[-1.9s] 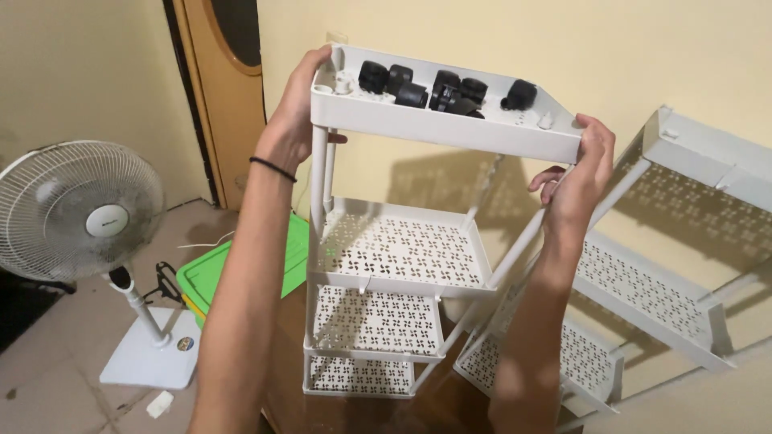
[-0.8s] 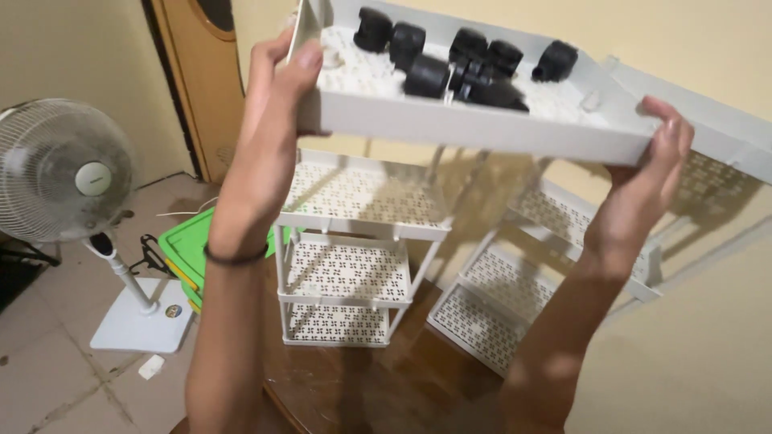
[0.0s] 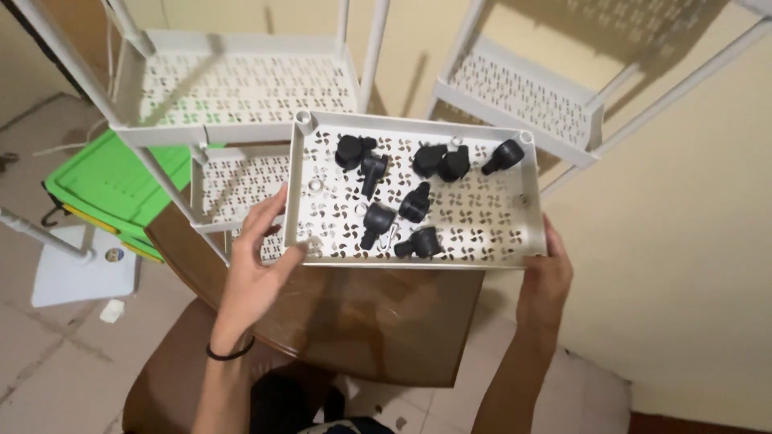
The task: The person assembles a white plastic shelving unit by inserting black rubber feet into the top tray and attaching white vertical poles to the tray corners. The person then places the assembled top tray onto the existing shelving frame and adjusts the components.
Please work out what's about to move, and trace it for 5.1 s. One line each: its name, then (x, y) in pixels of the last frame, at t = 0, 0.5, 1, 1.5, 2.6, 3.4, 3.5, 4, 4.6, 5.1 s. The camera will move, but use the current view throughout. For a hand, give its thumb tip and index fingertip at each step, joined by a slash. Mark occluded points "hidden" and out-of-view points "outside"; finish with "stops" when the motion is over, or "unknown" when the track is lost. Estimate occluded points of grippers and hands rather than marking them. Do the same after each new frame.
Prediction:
small white plastic hook: (318, 129) (318, 129) (318, 129) (318, 129) (318, 129) (318, 129) (318, 129) (318, 129) (300, 141) (300, 139)
left hand: (302, 251)/(287, 187) (319, 307)/(313, 272) (315, 330)/(308, 306) (315, 338)/(310, 306) (348, 324)/(336, 309) (338, 283)/(338, 268) (323, 259)/(326, 245) (295, 157)/(295, 119) (302, 162)/(302, 117) (301, 167)/(306, 128)
right hand: (535, 255)/(536, 215) (454, 308)/(455, 294) (411, 301)/(409, 286) (419, 308)/(423, 299) (368, 323)/(377, 295) (370, 260)/(373, 253) (360, 239)/(363, 232) (308, 156)/(311, 123) stops

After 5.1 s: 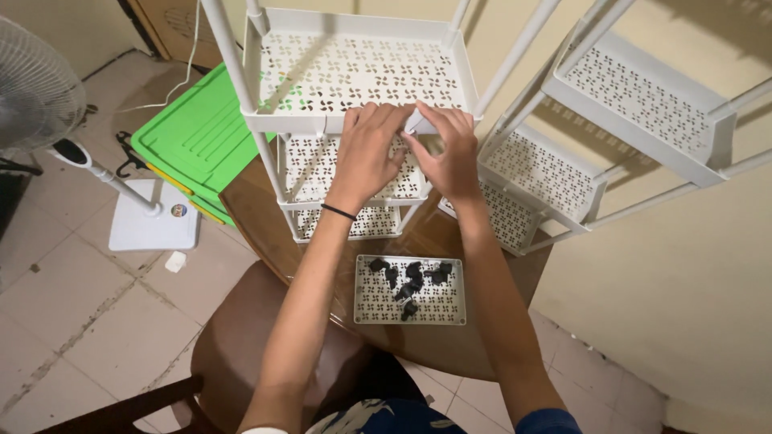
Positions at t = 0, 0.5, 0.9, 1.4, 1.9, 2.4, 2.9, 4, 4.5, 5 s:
small white plastic hook: (413, 122) (423, 108) (480, 188) (437, 312) (447, 307) hidden hidden hidden hidden hidden
small white plastic hook: (321, 127) (321, 127) (321, 127) (321, 127) (321, 127) (321, 127) (321, 127) (335, 132) (390, 132) (424, 241)
left hand: (398, 150)/(412, 108) (414, 142)/(418, 110) (405, 177)/(416, 153) (405, 324)/(409, 314) (413, 348)/(405, 322) (411, 344)/(422, 313) (293, 169)/(238, 155) (321, 138)/(319, 111) (327, 144)/(317, 113) (389, 273)/(393, 259)
right hand: (403, 138)/(417, 105) (413, 125)/(430, 92) (471, 191)/(497, 168) (428, 309)/(433, 292) (440, 312)/(444, 296) (454, 306)/(452, 298) (410, 178)/(414, 169) (334, 151)/(333, 118) (374, 146)/(389, 115) (416, 249)/(426, 228)

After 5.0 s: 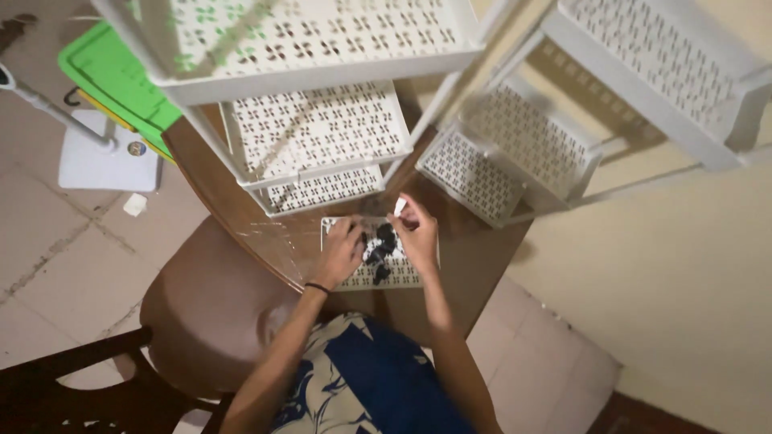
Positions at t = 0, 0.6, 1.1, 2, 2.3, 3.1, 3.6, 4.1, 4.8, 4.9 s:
small white plastic hook: (399, 207) (411, 268) hidden hidden hidden hidden hidden hidden hidden hidden
small white plastic hook: (367, 162) (367, 162) (367, 162) (370, 165) (375, 150) (375, 244) (419, 266) hidden hidden hidden
left hand: (359, 243)/(364, 228) (362, 286)/(368, 282) (367, 258)/(368, 253) (370, 161)/(372, 147) (370, 156)/(372, 137) (373, 247)/(370, 240) (368, 278)/(374, 264) (339, 248)/(347, 240) (292, 176)/(294, 160) (294, 175)/(296, 163)
right hand: (389, 218)/(401, 194) (401, 271)/(406, 251) (405, 238)/(410, 223) (366, 172)/(369, 149) (368, 168)/(374, 138) (382, 253)/(386, 233) (416, 266)/(414, 254) (398, 243)/(396, 234) (302, 188)/(297, 168) (304, 189)/(299, 170)

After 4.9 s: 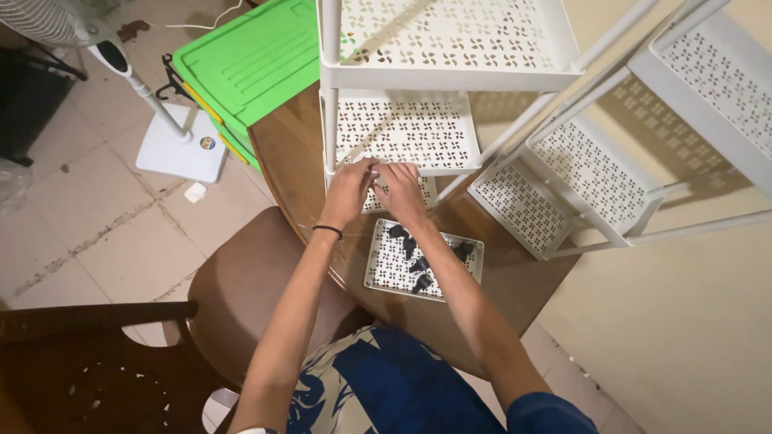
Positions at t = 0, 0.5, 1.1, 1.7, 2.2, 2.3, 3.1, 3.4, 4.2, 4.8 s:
bunch of black caster wheels: (421, 258) (421, 258) (421, 258) (421, 258) (421, 258) (421, 258) (448, 258) (463, 263) (470, 264) (488, 260)
small white plastic hook: (374, 174) (386, 162) (419, 225) (448, 292) hidden hidden hidden hidden hidden hidden
left hand: (373, 173)/(377, 163) (378, 160)/(378, 152) (399, 228)/(403, 220) (415, 292)/(421, 289) (424, 287)/(426, 274) (432, 292)/(436, 280) (450, 262)/(442, 241) (464, 271)/(457, 248) (471, 278)/(451, 255) (395, 279)/(393, 265)
right hand: (374, 189)/(376, 171) (375, 174)/(384, 151) (412, 230)/(418, 215) (439, 293)/(448, 280) (459, 296)/(467, 283) (461, 295)/(468, 283) (466, 302)/(469, 293) (466, 302)/(468, 294) (475, 295)/(469, 293) (493, 275)/(477, 278)

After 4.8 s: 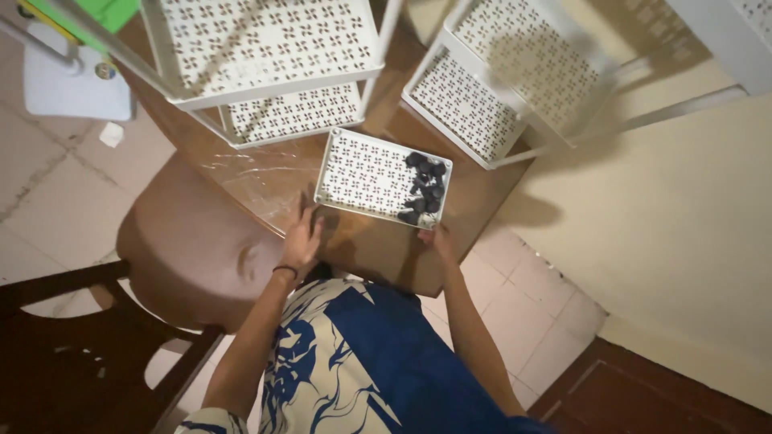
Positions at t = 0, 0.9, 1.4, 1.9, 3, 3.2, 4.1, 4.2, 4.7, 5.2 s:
left hand: (320, 220)/(317, 204) (338, 171)/(343, 145) (334, 193)/(335, 182) (424, 188)/(422, 177) outside outside outside outside outside outside
right hand: (431, 198)/(415, 204) (424, 220)/(439, 208) (427, 217)/(430, 211) (426, 220)/(432, 215) (404, 175)/(413, 163) (422, 98)/(441, 79) outside outside outside outside

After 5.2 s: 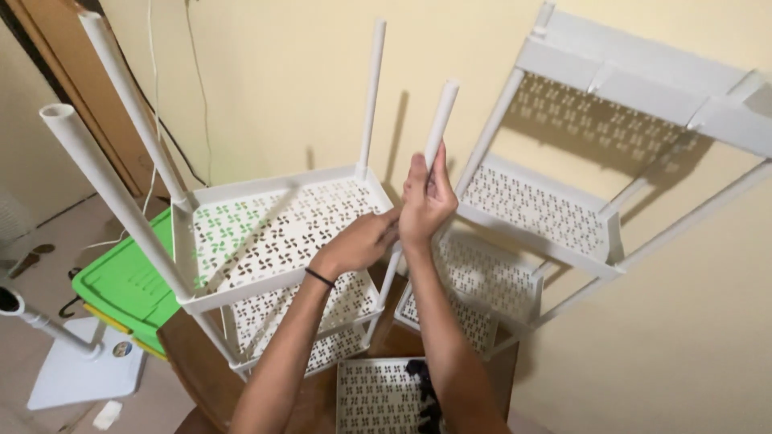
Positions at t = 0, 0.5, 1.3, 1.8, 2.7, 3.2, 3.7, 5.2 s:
left hand: (398, 235)/(405, 211) (408, 237)/(404, 223) (396, 234)/(401, 218) (401, 240)/(401, 215) (404, 257)/(406, 219) (389, 257)/(397, 228) (397, 261)/(401, 232) (392, 261)/(400, 242)
right hand: (418, 159)/(439, 138) (424, 163)/(423, 136) (418, 169)/(421, 155) (421, 168)/(425, 151) (432, 166)/(420, 145) (414, 175)/(423, 160) (431, 171)/(407, 168) (414, 189)/(426, 171)

